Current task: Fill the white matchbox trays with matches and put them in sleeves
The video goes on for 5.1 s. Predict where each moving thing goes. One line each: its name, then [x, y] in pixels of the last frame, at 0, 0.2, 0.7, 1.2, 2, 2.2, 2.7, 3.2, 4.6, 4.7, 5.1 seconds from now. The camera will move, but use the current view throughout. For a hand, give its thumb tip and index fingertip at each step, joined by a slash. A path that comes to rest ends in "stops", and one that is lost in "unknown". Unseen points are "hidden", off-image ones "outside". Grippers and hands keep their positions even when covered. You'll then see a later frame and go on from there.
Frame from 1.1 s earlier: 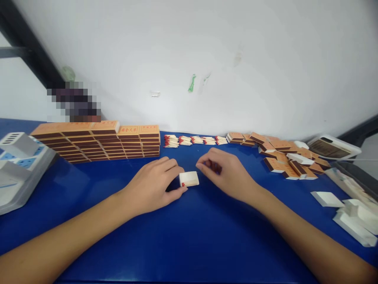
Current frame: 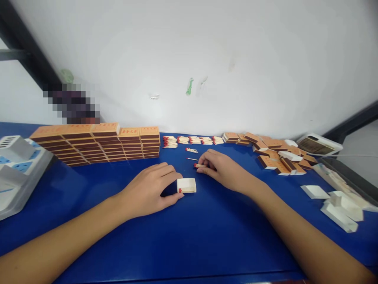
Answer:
right hand: [199, 168]/[201, 169] [205, 165]/[207, 168] [201, 167]/[204, 168] [202, 164]/[204, 168] [192, 180]/[189, 183] [195, 174]/[194, 177] [202, 181]/[206, 185] [190, 185]/[191, 188] [195, 177]/[197, 181] [194, 181]/[194, 185] [201, 157]/[210, 166]

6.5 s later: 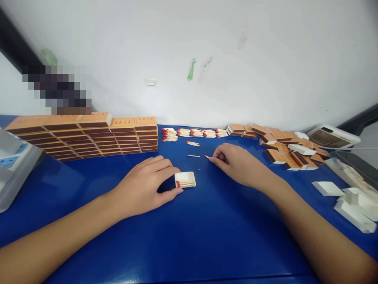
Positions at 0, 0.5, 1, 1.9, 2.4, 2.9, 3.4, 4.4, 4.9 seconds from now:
small bunch of red-tipped matches: [193, 144] [193, 144] [193, 144] [193, 144] [193, 144] [193, 144] [192, 149] [194, 159] [194, 159]
right hand: [212, 158]/[216, 162] [199, 164]/[200, 167] [196, 158]/[197, 157] [204, 160]/[207, 164] [189, 161]/[189, 163] [189, 163]/[189, 166] [198, 149]/[198, 152] [198, 166]/[199, 169] [203, 161]/[202, 162]

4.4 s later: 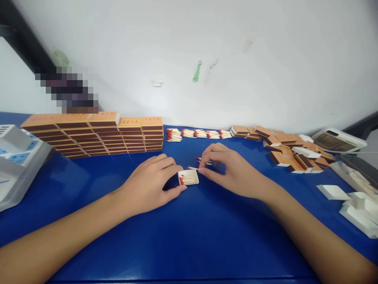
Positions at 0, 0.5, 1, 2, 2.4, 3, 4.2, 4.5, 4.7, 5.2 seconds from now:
right hand: [203, 166]/[203, 169] [207, 161]/[206, 163] [207, 164]/[209, 166] [198, 171]/[198, 174] [197, 175]/[195, 178] [194, 173]/[191, 176] [199, 167]/[201, 171] [196, 171]/[196, 174] [204, 161]/[204, 161] [194, 175]/[195, 178]

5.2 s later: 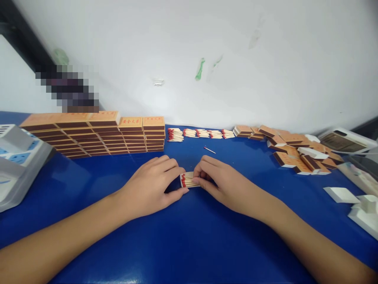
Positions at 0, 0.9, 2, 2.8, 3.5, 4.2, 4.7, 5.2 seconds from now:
small bunch of red-tipped matches: hidden [191, 133] [188, 133] [204, 158] [206, 161] stops
right hand: [196, 176]/[198, 179] [197, 173]/[196, 177] [194, 138]/[193, 139] [207, 158]/[212, 161] [201, 177]/[198, 178] [211, 163]/[215, 168] [200, 177]/[200, 180] [210, 171]/[206, 172]

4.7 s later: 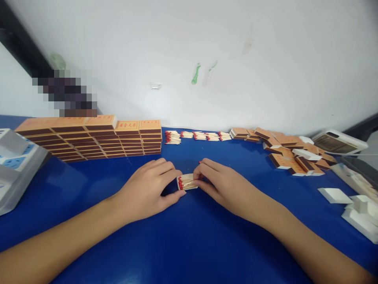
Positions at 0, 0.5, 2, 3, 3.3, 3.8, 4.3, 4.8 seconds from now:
right hand: [198, 180]/[197, 183] [207, 174]/[203, 175] [194, 179]/[194, 182] [209, 166]/[210, 170] [197, 182]/[197, 186] [211, 163]/[212, 167] [199, 177]/[199, 181] [200, 168]/[202, 171]

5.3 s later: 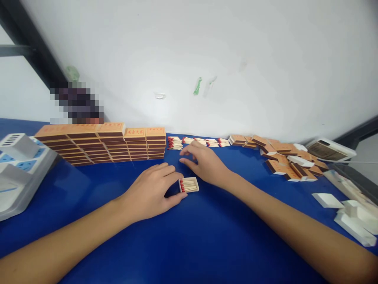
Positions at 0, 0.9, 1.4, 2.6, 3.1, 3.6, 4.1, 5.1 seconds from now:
white matchbox tray: [189, 185] [187, 183] [187, 184] [178, 175] [184, 179] stops
small bunch of red-tipped matches: hidden hidden hidden [188, 142] [186, 141] [190, 158] stops
left hand: [183, 192]/[182, 183] [182, 190]/[180, 182] [183, 191]/[182, 181] [178, 180]/[175, 177] [180, 186]/[179, 179] stops
right hand: [182, 159]/[182, 158] [196, 177]/[198, 182] [195, 178]/[194, 181] [184, 172]/[185, 176] [190, 144]/[190, 145] [197, 161]/[199, 164] [190, 176]/[190, 180] [190, 167]/[193, 170]

